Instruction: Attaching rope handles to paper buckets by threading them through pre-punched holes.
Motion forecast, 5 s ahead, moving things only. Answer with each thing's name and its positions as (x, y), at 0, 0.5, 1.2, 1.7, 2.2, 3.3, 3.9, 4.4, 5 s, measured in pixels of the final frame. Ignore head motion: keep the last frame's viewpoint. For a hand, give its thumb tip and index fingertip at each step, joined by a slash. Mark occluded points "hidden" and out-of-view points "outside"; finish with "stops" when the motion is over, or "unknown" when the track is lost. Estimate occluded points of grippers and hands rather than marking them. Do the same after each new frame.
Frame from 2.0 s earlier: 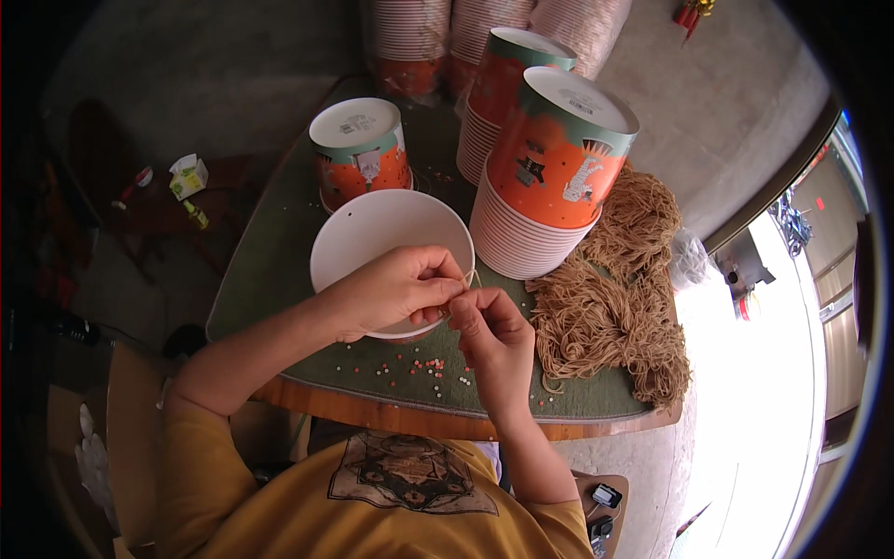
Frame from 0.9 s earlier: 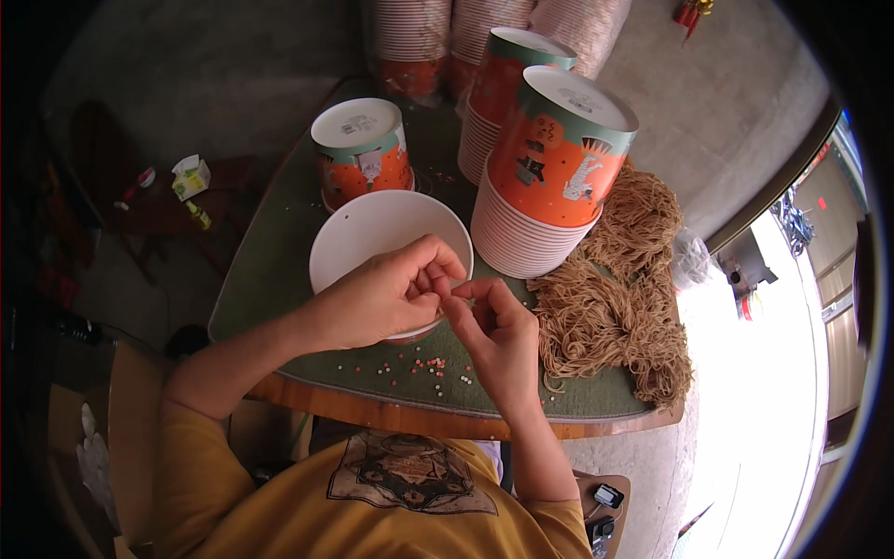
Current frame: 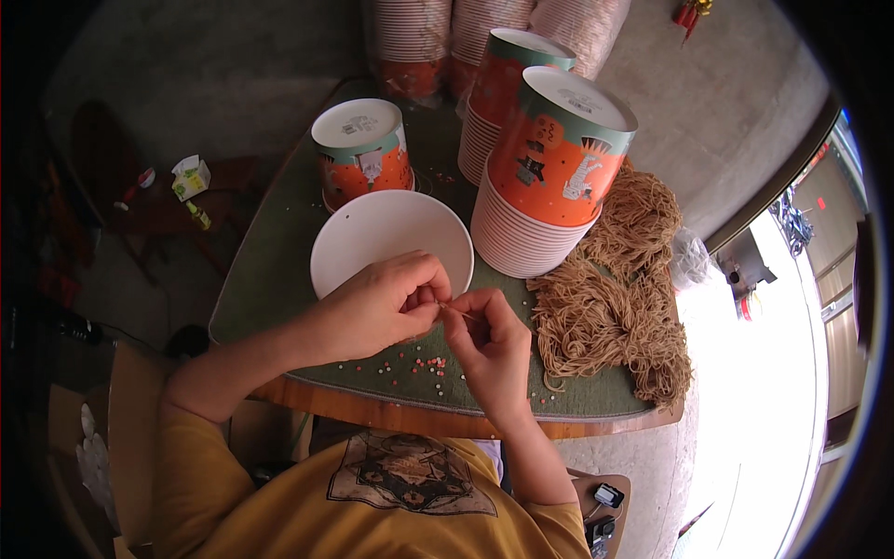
piece of tan twine: (455, 310) (444, 310) (449, 306) (448, 301) (449, 304) (452, 306) (451, 316) (448, 320) (425, 340)
left hand: (433, 313)/(436, 303) (428, 310)/(430, 300) (439, 308)/(438, 289) (442, 307)/(439, 268) (440, 307)/(441, 275) (442, 311)/(445, 281) (433, 309)/(440, 295) (431, 307)/(436, 299) (416, 322)/(428, 310)
right hand: (445, 313)/(456, 311) (441, 322)/(459, 316) (454, 312)/(463, 310) (458, 318)/(462, 301) (461, 306)/(456, 308) (462, 302)/(456, 307) (467, 310)/(456, 321) (456, 321)/(445, 331) (431, 346)/(417, 359)

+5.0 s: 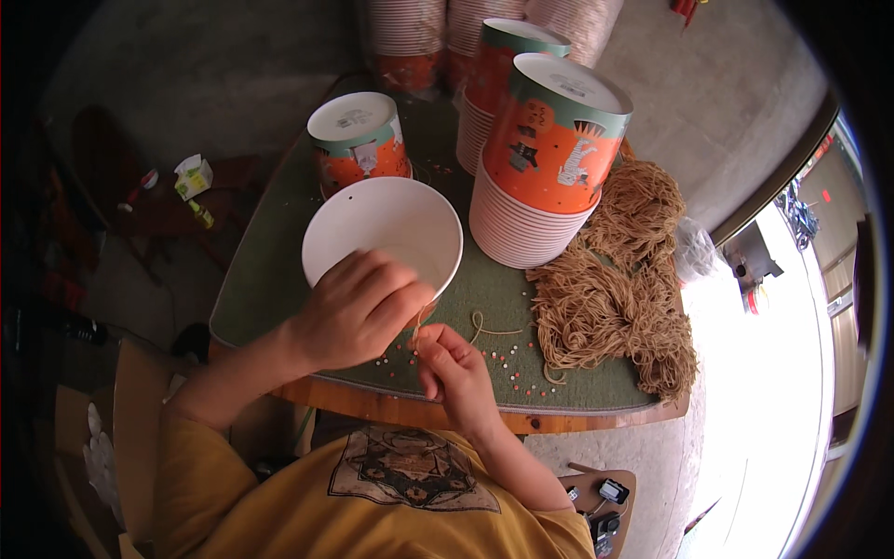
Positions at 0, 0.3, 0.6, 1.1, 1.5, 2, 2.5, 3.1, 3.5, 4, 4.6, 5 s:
orange and green paper bucket: (383, 243) (386, 248) (385, 243) (421, 227) (421, 224) (360, 261) (367, 253) stops
piece of tan twine: (419, 330) (417, 346) (400, 355) (374, 343) (415, 351) (447, 243) (453, 245) (446, 258) (445, 255) (449, 253) stops
left hand: (410, 311)/(420, 298) (390, 341)/(391, 328) (403, 324)/(411, 338) (376, 276)/(385, 287) (441, 342)/(443, 301) (313, 234)/(309, 240) (451, 381)/(435, 364) (413, 356)/(408, 355) (373, 324)/(372, 305) (382, 323)/(381, 312) (383, 300)/(382, 297) (404, 294)/(401, 299)
right hand: (426, 335)/(412, 349) (409, 379)/(390, 382) (386, 386)/(379, 389) (372, 378)/(364, 380) (434, 424)/(418, 409) (556, 273)/(543, 290) (514, 266)/(497, 281) (433, 359)/(433, 346) (428, 334)/(446, 341) (427, 318)/(443, 330) (413, 315)/(430, 320) (413, 309)/(428, 316)

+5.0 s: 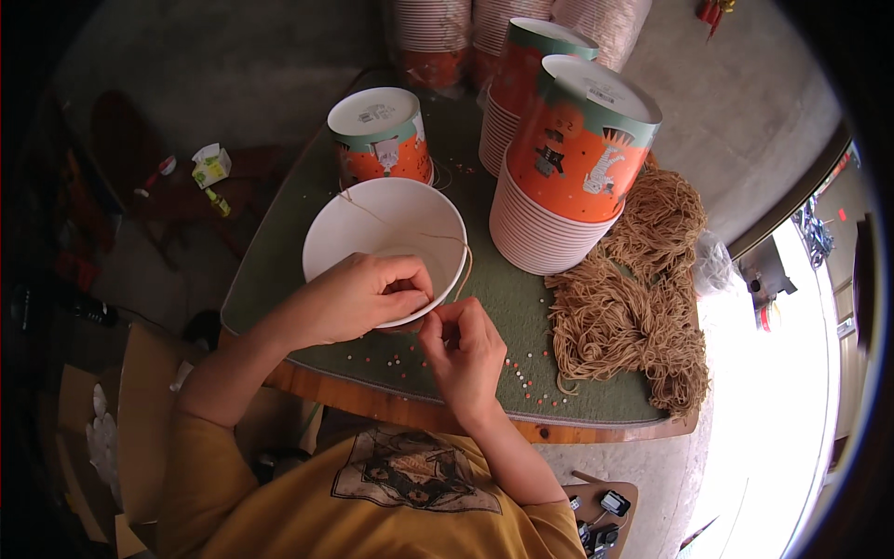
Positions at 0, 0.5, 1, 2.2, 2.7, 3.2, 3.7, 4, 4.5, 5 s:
piece of tan twine: (467, 252) (450, 263) (445, 273) (404, 243) (438, 293) (443, 296) (439, 300) (437, 291) (433, 284) (433, 284)
left hand: (420, 298)/(417, 302) (423, 278)/(427, 280) (428, 296)/(439, 291) (444, 292)/(440, 301) (430, 290)/(441, 289) (429, 295)/(439, 282) (422, 309)/(428, 295) (418, 308)/(418, 298) (411, 308)/(410, 298) (409, 307)/(409, 294)
right hand: (428, 313)/(443, 321) (446, 318)/(450, 320) (468, 298)/(461, 287) (448, 316)/(457, 307) (433, 328)/(433, 305) (438, 311)/(451, 307) (437, 310)/(449, 312) (433, 313)/(446, 315) (427, 324)/(442, 318) (423, 318)/(439, 318)

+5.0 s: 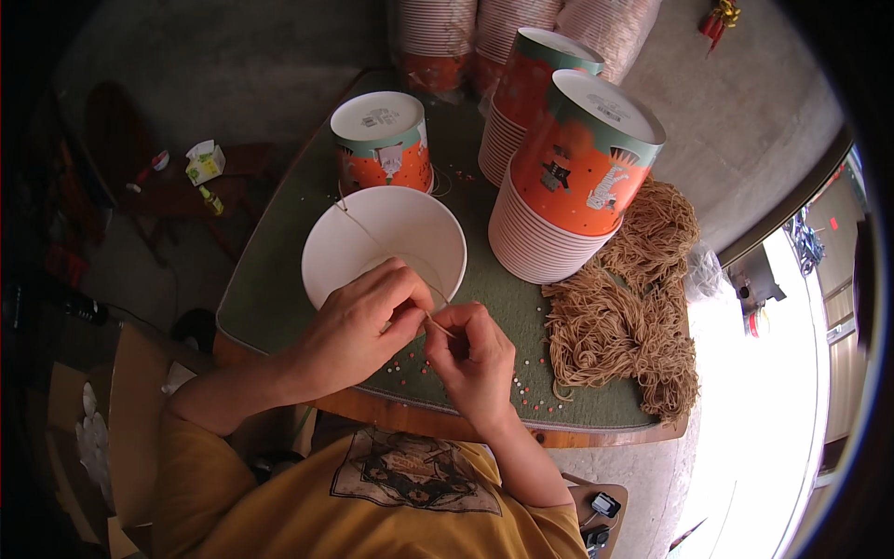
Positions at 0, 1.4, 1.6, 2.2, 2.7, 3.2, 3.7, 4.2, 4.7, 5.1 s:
orange and green paper bucket: (384, 253) (392, 255) (391, 253) (390, 255) (389, 247) (405, 254) (396, 264) (419, 260) (419, 242) (414, 230)
piece of tan twine: (439, 293) (441, 307) (438, 312) (420, 325) (409, 331) (409, 327) (406, 340) (414, 337) (389, 310) (396, 219)
left hand: (415, 315)/(416, 303) (431, 321)/(439, 300) (425, 318)/(433, 297) (418, 310)/(423, 305) (400, 351)/(406, 340) (386, 318)/(400, 325) (383, 341)/(396, 352) (383, 321)/(394, 330) (356, 295)/(365, 290) (369, 285)/(373, 223)
right hand: (428, 326)/(444, 327) (441, 322)/(451, 318) (439, 328)/(449, 324) (417, 346)/(424, 347) (406, 386)/(406, 375) (400, 389)/(389, 374) (396, 399)/(388, 387) (395, 403)/(380, 389) (430, 360)/(422, 341) (496, 255)/(513, 229)

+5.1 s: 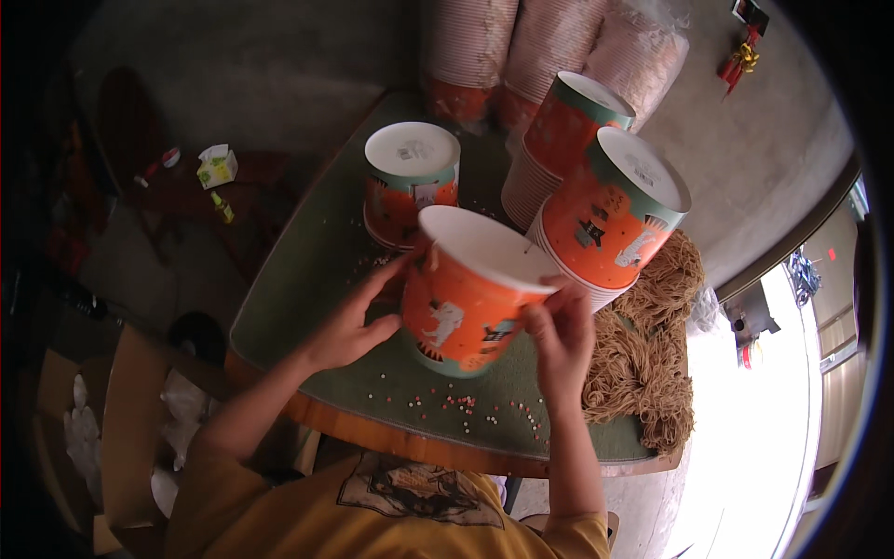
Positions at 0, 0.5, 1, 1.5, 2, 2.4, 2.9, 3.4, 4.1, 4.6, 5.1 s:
orange and green paper bucket: (475, 293) (389, 143) (391, 102) (406, 174) (409, 177) (418, 183) stops
orange and green paper bucket: (616, 208) (616, 208) (616, 208) (616, 208) (616, 208) (599, 211) (626, 175) (567, 265) (455, 294) (452, 314) (461, 286)
piece of tan twine: (430, 260) (428, 47) hidden hidden hidden hidden hidden hidden hidden hidden hidden
left hand: (397, 321)/(403, 259) (357, 185)/(313, 82) (363, 24)/(373, 38) (390, 149)/(370, 107) (377, 166)/(358, 123) (509, 307)/(517, 250) (537, 314)/(542, 253) (496, 405)/(498, 361) (428, 327)/(450, 303) (395, 325)/(418, 322) (431, 327)/(460, 300)
right hand: (526, 304)/(544, 279) (491, 125)/(484, 140) (467, 91)/(463, 75) (458, 157)/(460, 150) (466, 204)/(475, 175) (621, 185)/(636, 168) (677, 143)/(679, 132) (674, 379)/(686, 361) (568, 374)/(573, 370) (530, 381)/(538, 372) (464, 361)/(471, 347)

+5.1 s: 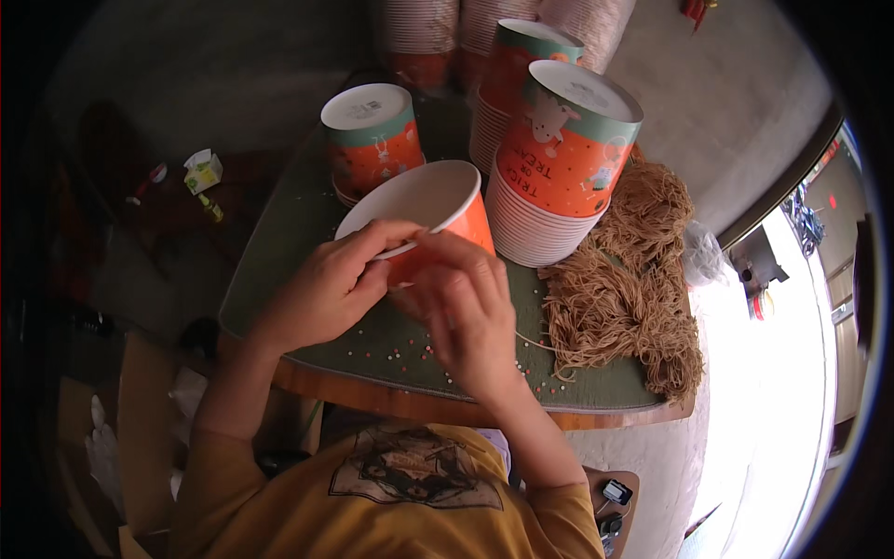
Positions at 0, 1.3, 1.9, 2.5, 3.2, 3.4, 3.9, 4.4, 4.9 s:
orange and green paper bucket: (419, 228) (411, 246) (405, 255) (392, 236) (390, 238) stops
piece of tan twine: (531, 341) (520, 350) (498, 343) (507, 348) (516, 346) (519, 344) (524, 350) (527, 353) (444, 280)
left hand: (386, 266)/(410, 234) (378, 249)/(396, 230) (399, 234)/(409, 222) (398, 267)/(404, 257) (410, 300)/(422, 277) (413, 301)/(425, 279) (420, 299)/(429, 279) (433, 287)/(432, 290) (437, 285)/(433, 284)
right hand: (423, 297)/(424, 278) (429, 300)/(435, 288) (399, 330)/(397, 318) (416, 308)/(419, 298) (430, 290)/(439, 299) (436, 291)/(445, 299) (435, 294)/(448, 302) (441, 299)/(447, 310) (450, 290)/(450, 306)

